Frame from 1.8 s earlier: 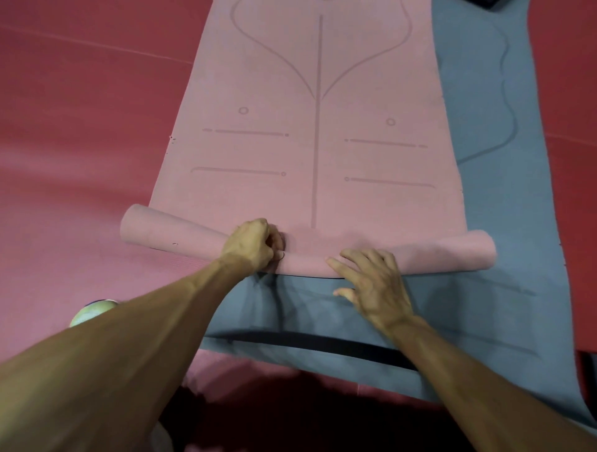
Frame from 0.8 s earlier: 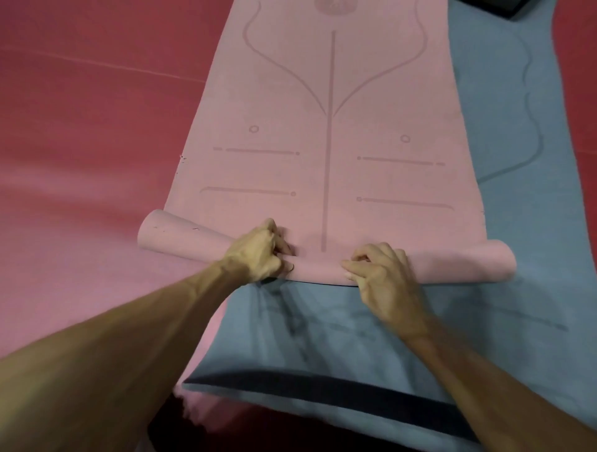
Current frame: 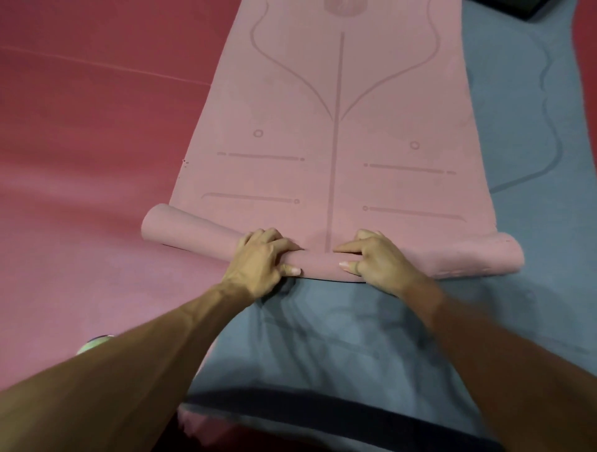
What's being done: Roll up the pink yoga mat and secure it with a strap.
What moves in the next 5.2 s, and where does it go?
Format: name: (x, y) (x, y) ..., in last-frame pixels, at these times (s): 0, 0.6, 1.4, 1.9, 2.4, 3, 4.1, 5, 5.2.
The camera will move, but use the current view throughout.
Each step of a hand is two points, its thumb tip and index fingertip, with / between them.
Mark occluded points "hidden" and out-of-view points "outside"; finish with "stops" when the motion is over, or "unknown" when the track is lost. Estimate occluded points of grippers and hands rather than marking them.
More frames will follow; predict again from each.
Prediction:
pink yoga mat: (336, 151) (333, 144) (323, 167) (315, 194) (314, 197) (316, 192) (315, 176) (316, 148) (316, 143)
left hand: (303, 266)/(302, 242) (305, 238)/(297, 229) (297, 316)/(288, 284) (289, 359)/(287, 320) (286, 339)/(271, 318) (294, 330)/(284, 292) (293, 274)/(288, 269) (294, 243)/(289, 219) (296, 236)/(291, 218)
right hand: (338, 260)/(333, 241) (329, 275)/(353, 249) (325, 320)/(348, 290) (316, 373)/(339, 327) (344, 342)/(332, 319) (337, 305)/(326, 289) (326, 288)/(344, 277) (327, 277)/(348, 248) (318, 287)/(342, 241)

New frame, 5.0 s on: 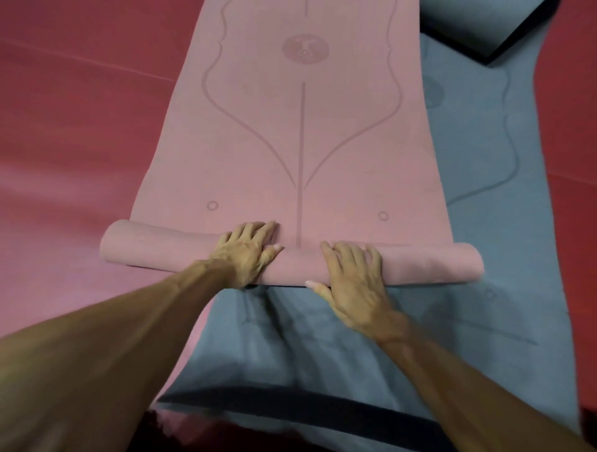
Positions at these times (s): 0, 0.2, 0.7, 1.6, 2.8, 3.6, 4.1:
pink yoga mat: (300, 154) (300, 149) (301, 140) (282, 187) (286, 180) (285, 153) (286, 141)
left hand: (278, 245)/(273, 222) (280, 238)/(274, 221) (278, 238)/(268, 230) (263, 326)/(256, 297) (263, 296)/(247, 272) (266, 239)/(259, 235) (262, 250)/(253, 217)
right hand: (309, 278)/(329, 250) (300, 288)/(324, 243) (299, 268)/(324, 234) (282, 349)/(314, 307) (285, 263)/(291, 272) (282, 285)/(306, 246) (284, 275)/(297, 219)

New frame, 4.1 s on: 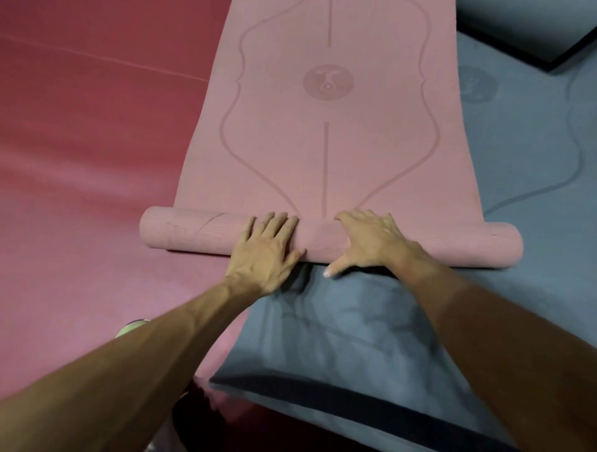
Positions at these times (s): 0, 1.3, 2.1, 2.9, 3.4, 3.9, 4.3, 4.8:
pink yoga mat: (329, 143) (331, 207) (334, 187) (343, 167) (344, 154) (352, 149) (363, 193) (359, 201)
left hand: (303, 248)/(294, 215) (283, 332)/(281, 294) (286, 286)/(284, 270) (309, 252)/(299, 237) (302, 212)/(293, 217) (302, 246)/(299, 220) (322, 324)/(310, 286) (332, 338)/(311, 292)
right hand: (323, 273)/(336, 218) (300, 368)/(323, 309) (324, 302)/(336, 271) (347, 256)/(352, 259) (328, 291)/(351, 226) (351, 290)/(356, 237) (369, 367)/(368, 298) (356, 372)/(368, 299)

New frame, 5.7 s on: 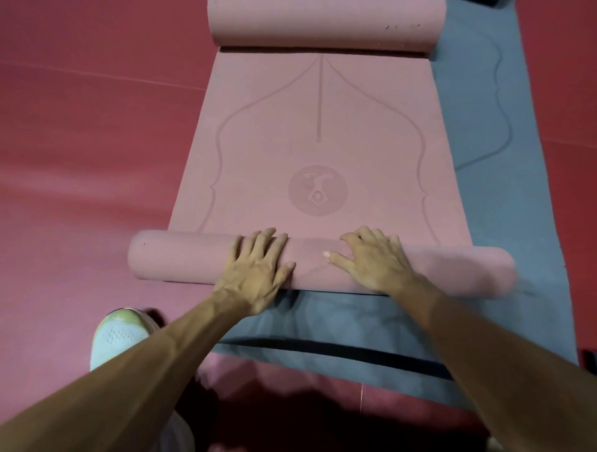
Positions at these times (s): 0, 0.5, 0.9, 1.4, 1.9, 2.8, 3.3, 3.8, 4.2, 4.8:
pink yoga mat: (320, 160) (323, 147) (323, 143) (323, 136) (319, 162) (319, 178) (317, 166) (323, 160) (320, 150) (321, 159)
left hand: (289, 262)/(281, 235) (294, 234)/(287, 217) (294, 205)/(292, 206) (284, 195)/(280, 200) (288, 260)/(276, 222) (291, 245)/(286, 236) (287, 241)/(277, 225) (293, 225)/(275, 215) (295, 196)/(284, 197) (298, 222)/(283, 198)
right hand: (324, 252)/(339, 236) (330, 219)/(337, 226) (324, 232)/(345, 217) (341, 248)/(333, 200) (341, 282)/(332, 233) (323, 262)/(333, 247) (316, 234)/(328, 228) (320, 208)/(329, 220) (331, 260)/(340, 192) (345, 261)/(340, 210)

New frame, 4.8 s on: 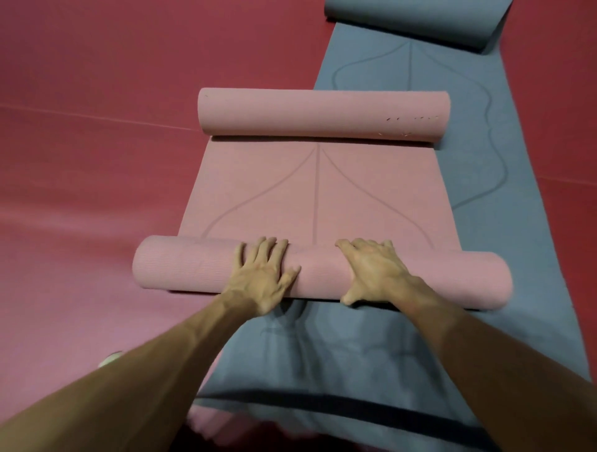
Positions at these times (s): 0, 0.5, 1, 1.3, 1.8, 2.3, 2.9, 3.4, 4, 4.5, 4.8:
pink yoga mat: (320, 200) (318, 247) (321, 236) (322, 231) (324, 223) (327, 212) (326, 203) (328, 230) (330, 271) (329, 263) (330, 258)
left hand: (297, 263)/(284, 238) (287, 329)/(280, 286) (296, 297)/(284, 275) (301, 267)/(287, 265) (291, 248)/(284, 252) (300, 252)/(281, 231) (303, 221)/(287, 223) (296, 280)/(284, 243) (300, 327)/(288, 283) (310, 272)/(293, 263) (305, 254)/(292, 258)
right hand: (345, 302)/(340, 249) (339, 369)/(336, 297) (328, 342)/(332, 279) (329, 309)/(346, 275) (319, 273)/(338, 256) (327, 239)/(337, 242) (326, 281)/(337, 219) (329, 308)/(337, 249) (328, 364)/(339, 294) (347, 340)/(362, 290) (348, 354)/(358, 270)

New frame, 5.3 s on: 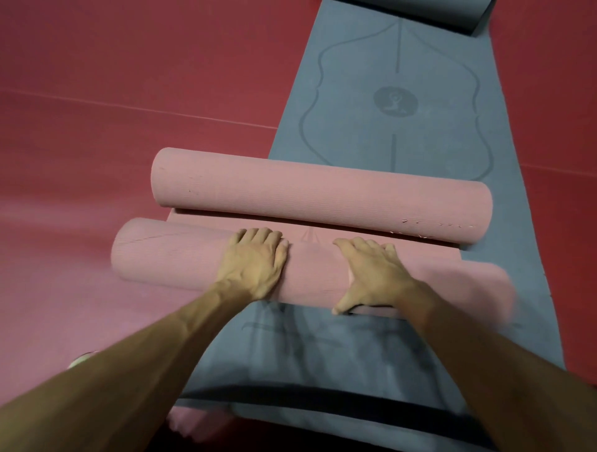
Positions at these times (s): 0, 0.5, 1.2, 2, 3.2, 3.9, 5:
pink yoga mat: (315, 240) (320, 278) (315, 295) (327, 264) (329, 272) (331, 308) (327, 262)
left hand: (286, 242)/(279, 238) (281, 299)/(279, 260) (291, 295)/(286, 272) (299, 235)/(294, 210) (296, 278)/(290, 245) (296, 323)/(294, 277) (297, 213)/(294, 191)
right hand: (332, 312)/(334, 242) (338, 345)/(335, 272) (327, 323)/(347, 287) (342, 273)/(347, 268) (337, 324)/(337, 253) (327, 317)/(343, 273) (338, 326)/(339, 240)

